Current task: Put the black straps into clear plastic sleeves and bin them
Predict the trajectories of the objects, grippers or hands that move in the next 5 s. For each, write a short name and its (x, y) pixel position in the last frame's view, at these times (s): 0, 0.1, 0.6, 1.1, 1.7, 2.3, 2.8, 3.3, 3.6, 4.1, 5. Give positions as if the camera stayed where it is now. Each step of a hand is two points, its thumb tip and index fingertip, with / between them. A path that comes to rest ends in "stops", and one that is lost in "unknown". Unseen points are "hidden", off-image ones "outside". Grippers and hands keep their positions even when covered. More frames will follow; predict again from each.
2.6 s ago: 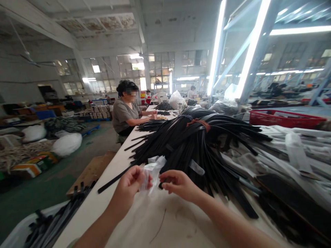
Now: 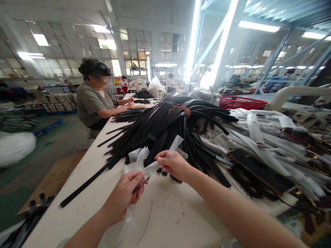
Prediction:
clear plastic sleeve: (150, 169) (148, 168) (149, 167) (152, 176) (143, 196) (145, 189) (142, 193) (134, 199) (129, 219) (120, 217) (124, 214)
black strap: hidden hidden hidden hidden hidden hidden hidden (149, 168) (152, 160) (151, 155) (169, 154)
left hand: (146, 171)/(145, 183) (144, 170)/(144, 182) (143, 170)/(144, 182) (151, 187)/(149, 184) (154, 185)/(151, 180) (147, 179)/(148, 169) (140, 167)/(142, 163) (138, 174)/(136, 163) (143, 186)/(141, 173) (136, 184)/(134, 166) (142, 180)/(138, 162)
right hand: (155, 159)/(157, 158) (158, 161)/(156, 156) (159, 152)/(157, 152) (158, 157)/(161, 150) (143, 192)/(145, 166) (146, 203)/(139, 179) (139, 199)/(144, 201) (146, 165)/(148, 171) (148, 155)/(150, 161) (142, 178)/(147, 179) (147, 168)/(149, 175)

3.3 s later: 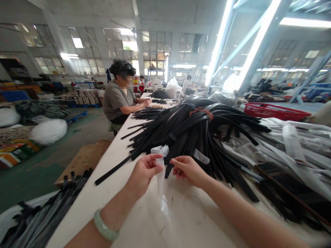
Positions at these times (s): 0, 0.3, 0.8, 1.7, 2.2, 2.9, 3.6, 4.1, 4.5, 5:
clear plastic sleeve: (161, 189) (155, 206) (147, 202) (152, 201) (151, 203) (158, 197) (160, 195) (156, 196) (154, 205) (153, 199)
black strap: (171, 164) (173, 158) (179, 152) (194, 154) (190, 151) (180, 158) (176, 166) (173, 169) (172, 172) (171, 166)
left hand: (165, 167)/(162, 157) (168, 180)/(166, 168) (163, 176)/(159, 160) (167, 173)/(162, 157) (169, 176)/(164, 162) (172, 176)/(166, 164) (168, 165)/(170, 173) (174, 175)/(171, 188) (175, 176)/(172, 189) (172, 170)/(170, 185)
right hand: (169, 161)/(170, 167) (169, 152)/(171, 159) (170, 171)/(173, 174) (172, 163)/(174, 171) (170, 165)/(174, 173) (172, 152)/(171, 168) (177, 146)/(176, 160) (173, 151)/(172, 163) (176, 148)/(174, 160) (167, 158)/(168, 169)

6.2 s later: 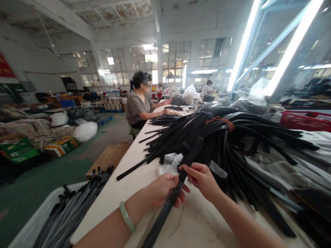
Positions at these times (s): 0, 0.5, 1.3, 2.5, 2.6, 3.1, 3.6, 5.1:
black strap: (172, 196) (167, 205) (159, 220) hidden hidden hidden hidden hidden
clear plastic sleeve: hidden hidden hidden (169, 175) (173, 174) (171, 179) (176, 172) (162, 198)
left hand: (183, 175)/(187, 192) (181, 172)/(182, 183) (175, 166)/(185, 181) (157, 178)/(165, 174) (167, 175)/(172, 174) (171, 169)/(165, 172) (168, 174)/(163, 176) (172, 171)/(170, 176)
right hand: (184, 166)/(189, 177) (178, 175)/(185, 181) (177, 175)/(183, 185) (187, 165)/(187, 168) (184, 169)/(182, 169) (179, 175)/(174, 175) (253, 139)/(244, 145) (216, 150)/(219, 156)

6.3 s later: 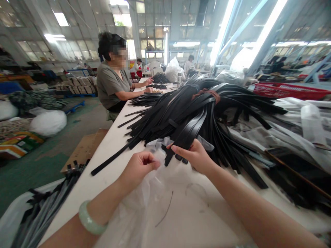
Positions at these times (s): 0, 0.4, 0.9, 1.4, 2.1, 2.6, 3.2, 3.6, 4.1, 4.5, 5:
clear plastic sleeve: (147, 189) (150, 191) (150, 192) (149, 193) (150, 193) (148, 193) (156, 186) (152, 190) (149, 193) (145, 194) (141, 199)
black strap: (181, 136) (182, 136) (181, 138) (180, 137) (182, 136) (178, 138) (173, 141) (168, 152) (170, 155) (168, 157) (167, 159)
black strap: (190, 141) (188, 142) (186, 144) (185, 144) (187, 143) (183, 144) (184, 139) (183, 140) (189, 137) (187, 136) (189, 139)
left hand: (161, 164)/(154, 167) (165, 165)/(161, 167) (165, 164)/(160, 167) (165, 165)/(160, 168) (164, 165)/(163, 167) (165, 164)/(161, 168) (165, 168)/(158, 178) (164, 168)/(158, 177) (164, 170)/(157, 179) (163, 169)/(157, 177) (163, 166)/(159, 175)
right hand: (172, 148)/(170, 148) (168, 153)/(166, 151) (165, 156)/(164, 153) (165, 156)/(164, 153) (167, 153)/(166, 150) (163, 157)/(163, 158) (165, 149)/(175, 160) (172, 140)/(177, 150) (175, 138)/(173, 145) stops

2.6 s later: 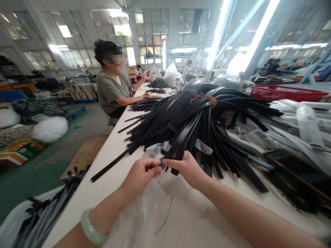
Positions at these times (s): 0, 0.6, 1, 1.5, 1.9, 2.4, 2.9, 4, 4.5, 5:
clear plastic sleeve: (148, 198) (155, 191) (151, 195) (148, 199) (145, 200) (141, 205) (139, 203) (150, 180) (152, 152) (180, 206)
black strap: (176, 143) (171, 146) (167, 157) (168, 160) (167, 162) (166, 164) (166, 165) (165, 163) (200, 129) (180, 176)
black strap: (181, 149) (182, 144) (181, 144) (186, 141) (185, 140) (186, 143) (182, 146) (185, 173) hidden hidden
left hand: (164, 169)/(161, 174) (164, 173)/(158, 183) (163, 173)/(158, 183) (164, 175)/(157, 185) (162, 174)/(156, 182) (162, 171)/(158, 180) (163, 171)/(163, 182) (158, 179)/(162, 174) (71, 201)/(66, 212) (99, 201)/(116, 189)
right hand: (161, 162)/(163, 163) (164, 154)/(174, 165) (171, 145)/(176, 154) (173, 143)/(172, 150) (174, 143)/(172, 152) (175, 144)/(174, 151) (170, 148)/(169, 156) (170, 147)/(174, 155) (209, 122)/(208, 130) (175, 168)/(177, 172)

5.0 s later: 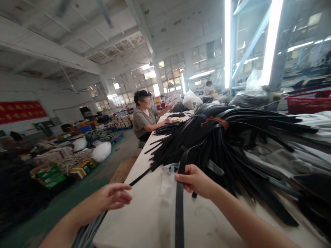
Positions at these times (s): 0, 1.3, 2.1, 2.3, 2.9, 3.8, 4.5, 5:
clear plastic sleeve: (179, 203) (164, 210) (160, 215) (158, 217) outside hidden hidden hidden
black strap: (180, 183) (167, 202) (162, 209) (161, 212) outside hidden hidden hidden
clear plastic sleeve: hidden hidden hidden hidden (165, 193) (167, 182) (174, 185) (174, 189)
left hand: (134, 184)/(142, 187) (179, 171)/(181, 185) (180, 173)/(182, 188) (179, 175)/(182, 190) outside (165, 179)/(169, 181) unknown
right hand: (175, 175)/(180, 181) (181, 162)/(183, 169) (181, 160)/(181, 168) (175, 170)/(179, 175) (176, 178)/(176, 179) (175, 197)/(166, 179) (175, 198)/(169, 185) (195, 157)/(200, 164)

